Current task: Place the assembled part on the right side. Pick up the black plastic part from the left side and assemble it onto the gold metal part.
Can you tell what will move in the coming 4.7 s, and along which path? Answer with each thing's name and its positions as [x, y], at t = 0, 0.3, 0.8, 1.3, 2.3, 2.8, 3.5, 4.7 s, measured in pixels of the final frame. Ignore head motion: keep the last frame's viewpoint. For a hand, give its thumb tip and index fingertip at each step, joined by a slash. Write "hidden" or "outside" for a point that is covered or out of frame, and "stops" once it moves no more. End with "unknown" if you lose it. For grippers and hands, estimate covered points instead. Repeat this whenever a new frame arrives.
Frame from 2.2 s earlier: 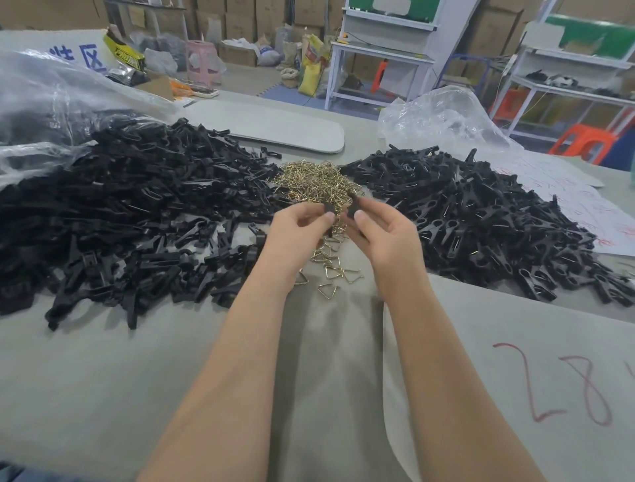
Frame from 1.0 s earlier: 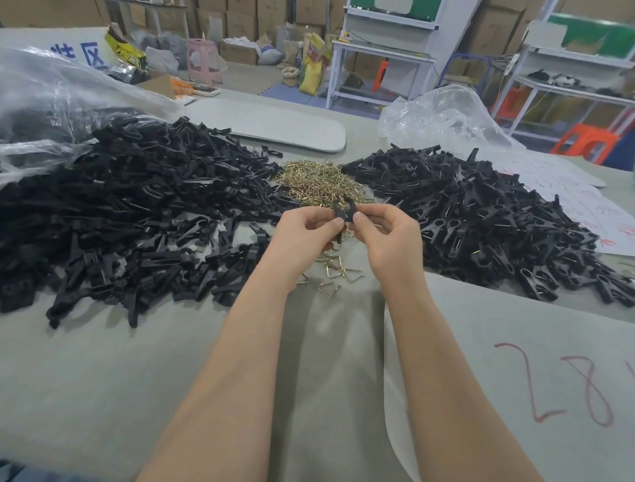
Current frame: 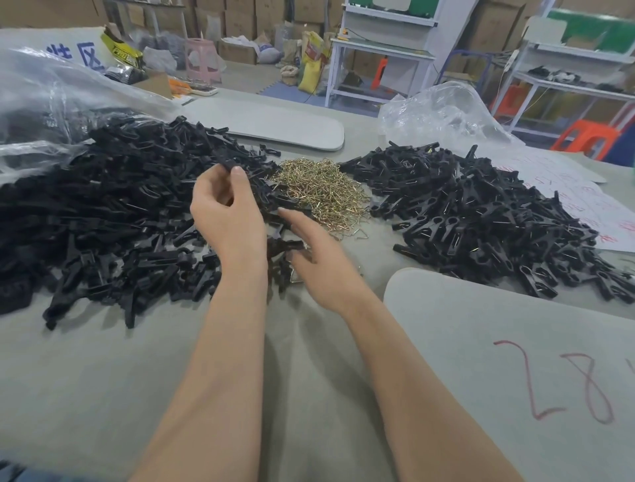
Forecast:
black plastic clip half: [227, 184] [244, 189] [312, 213] [330, 207] [248, 183] [233, 199] hidden [332, 210]
black plastic clip half: [286, 246] [289, 261] [344, 208] [342, 205] hidden hidden hidden hidden
left hand: [234, 166]/[230, 163] [255, 172]/[252, 170] [315, 196]/[313, 191] [334, 212]/[337, 206] [246, 169]/[248, 166] [240, 198]/[221, 180] [335, 206]/[333, 205] [335, 215]/[344, 225]
right hand: [296, 254]/[278, 209] [276, 266]/[293, 254] [345, 215]/[344, 204] [350, 214]/[345, 202] [295, 239]/[307, 241] [301, 241]/[300, 231] [350, 209]/[348, 198] [355, 211]/[347, 201]

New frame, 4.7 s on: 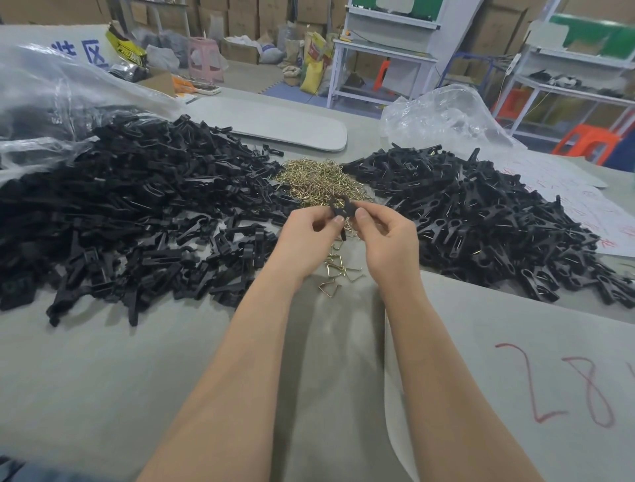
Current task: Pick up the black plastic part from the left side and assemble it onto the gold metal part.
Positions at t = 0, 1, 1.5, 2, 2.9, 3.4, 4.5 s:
black plastic clip half: [336, 211] [328, 196] [290, 181] [316, 183] [356, 239] [360, 250] [378, 236]
black plastic clip half: [350, 211] [337, 200] [297, 182] [318, 185] [359, 230] [363, 240] [372, 228]
gold metal spring: [301, 275] [301, 275] [300, 263] [345, 230] [370, 234] [373, 246] hidden
left hand: [339, 216]/[348, 226] [320, 192]/[323, 194] [295, 190]/[298, 189] [320, 195]/[320, 196] [349, 240]/[357, 222] [354, 251]/[360, 235] [379, 243]/[382, 226]
right hand: [359, 212]/[351, 202] [345, 211]/[341, 218] [288, 279]/[301, 267] [349, 225]/[347, 219] [370, 230]/[375, 232] [367, 243]/[384, 236] [377, 212]/[340, 242]

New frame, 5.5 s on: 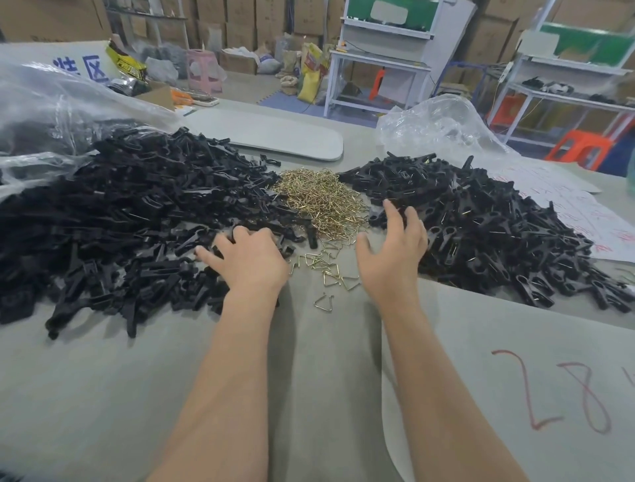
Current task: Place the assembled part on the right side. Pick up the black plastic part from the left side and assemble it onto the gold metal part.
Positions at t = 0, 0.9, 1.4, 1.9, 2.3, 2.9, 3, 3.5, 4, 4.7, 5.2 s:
black plastic clip half: hidden [336, 223] [326, 230] [333, 232] [331, 232] [337, 222] [336, 222] [295, 191] [307, 200] [352, 235] [353, 249]
black plastic clip half: hidden [347, 234] [345, 225] [345, 228] [347, 224] [346, 234] [348, 232] [301, 192] [314, 200] [352, 225] [355, 239]
gold metal spring: hidden hidden hidden hidden hidden hidden hidden [323, 272] [338, 245] [375, 225] [369, 245]
left hand: [272, 258]/[271, 245] [325, 223]/[336, 216] [322, 223]/[330, 229] [334, 232]/[340, 222] [328, 223]/[331, 216] [337, 215]/[336, 213] [341, 215]/[343, 217] [298, 200]/[303, 200] [309, 206]/[309, 210] [344, 237]/[346, 222] [343, 249]/[350, 234]
right hand: [364, 232]/[388, 200] [346, 233]/[337, 231] [340, 226]/[345, 203] [346, 229]/[333, 222] [351, 230]/[343, 218] [349, 226]/[333, 222] [347, 226]/[344, 225] [319, 274]/[325, 271] [350, 235]/[347, 237] [384, 226]/[378, 223] [373, 238]/[381, 235]

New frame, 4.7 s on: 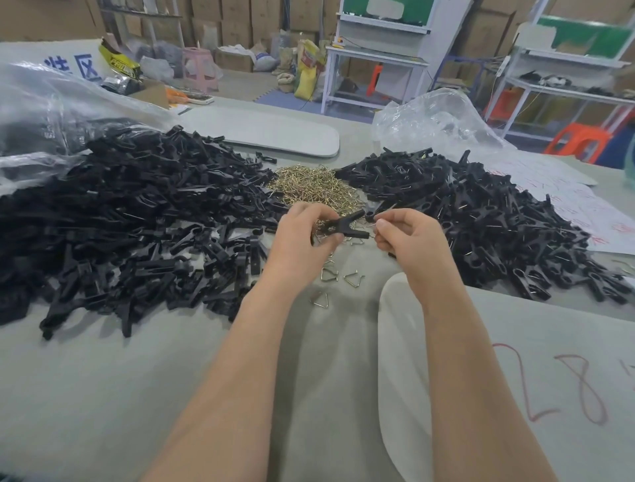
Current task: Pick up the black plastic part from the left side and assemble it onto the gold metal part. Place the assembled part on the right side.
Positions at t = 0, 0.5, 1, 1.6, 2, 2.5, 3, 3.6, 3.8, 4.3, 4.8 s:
black plastic clip half: [347, 231] [348, 245] [363, 240] [365, 245] [363, 245] hidden hidden hidden hidden hidden hidden
black plastic clip half: [347, 221] [350, 235] [360, 229] [360, 236] [357, 238] hidden hidden hidden hidden hidden hidden
gold metal spring: [370, 221] [364, 241] [365, 231] hidden hidden hidden hidden hidden hidden hidden hidden
black plastic clip half: hidden hidden hidden hidden hidden hidden hidden hidden [256, 212] [263, 210] [335, 223]
black plastic clip half: hidden hidden hidden hidden hidden hidden hidden hidden hidden [299, 260] [358, 228]
left hand: [339, 233]/[341, 218] [339, 245]/[346, 229] [359, 251]/[356, 237] [364, 254]/[370, 229] [364, 254]/[376, 228] [272, 234]/[253, 212] [276, 247]/[273, 246] [279, 227]/[278, 225] [264, 196]/[272, 193] [274, 197]/[284, 189] [336, 227]/[347, 212]
right hand: [380, 222]/[373, 218] [368, 233]/[376, 230] [366, 223]/[336, 241] [366, 228]/[337, 240] [363, 229]/[336, 239] [422, 200]/[494, 180] [343, 229]/[345, 215] [325, 249]/[315, 244] [289, 268]/[271, 270] [292, 266]/[287, 254] [353, 224]/[352, 221]

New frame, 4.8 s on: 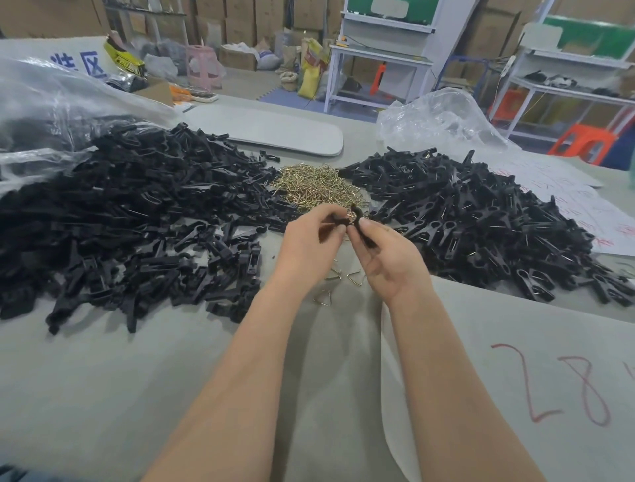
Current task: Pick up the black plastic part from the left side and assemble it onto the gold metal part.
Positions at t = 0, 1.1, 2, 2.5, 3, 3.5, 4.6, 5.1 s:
black plastic clip half: [339, 222] [332, 213] [280, 184] [306, 191] [313, 201] [349, 237] [352, 245] [372, 241]
black plastic clip half: [362, 228] [347, 227] [288, 187] [315, 196] [317, 203] [349, 226] [352, 234] [365, 233]
gold metal spring: hidden hidden [318, 259] [353, 233] [351, 229] [363, 230] [360, 238] [362, 231]
left hand: [340, 226]/[351, 211] [339, 221]/[330, 193] [282, 191]/[289, 195] [316, 202]/[318, 205] [324, 209]/[325, 212] [344, 238]/[345, 227] [352, 250]/[352, 243] [370, 247]/[372, 226]
right hand: [357, 223]/[357, 220] [357, 224]/[349, 212] [318, 254]/[325, 248] [359, 222]/[360, 223] [350, 230]/[350, 222] [365, 220]/[365, 227] [360, 229]/[361, 243] [366, 221]/[334, 244]

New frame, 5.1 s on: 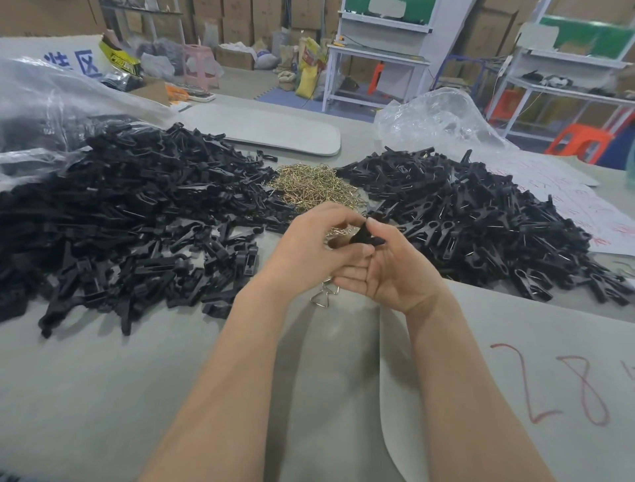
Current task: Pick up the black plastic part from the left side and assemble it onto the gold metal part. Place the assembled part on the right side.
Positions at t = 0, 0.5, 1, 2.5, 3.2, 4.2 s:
black plastic clip half: [362, 233] [357, 219] hidden hidden hidden hidden
black plastic clip half: hidden hidden hidden [340, 240] [328, 215] [316, 220]
black plastic clip half: hidden hidden hidden [357, 222] [352, 221] [347, 215]
left hand: [367, 247]/[370, 226] [362, 240]/[361, 225] [292, 228]/[271, 202] [336, 227]/[346, 214] [329, 223]/[329, 213] [331, 221]/[325, 214]
right hand: [363, 221]/[331, 244] [364, 206]/[332, 241] [432, 208]/[452, 190] [351, 225]/[340, 225] [340, 223]/[340, 207] [348, 218]/[345, 200]

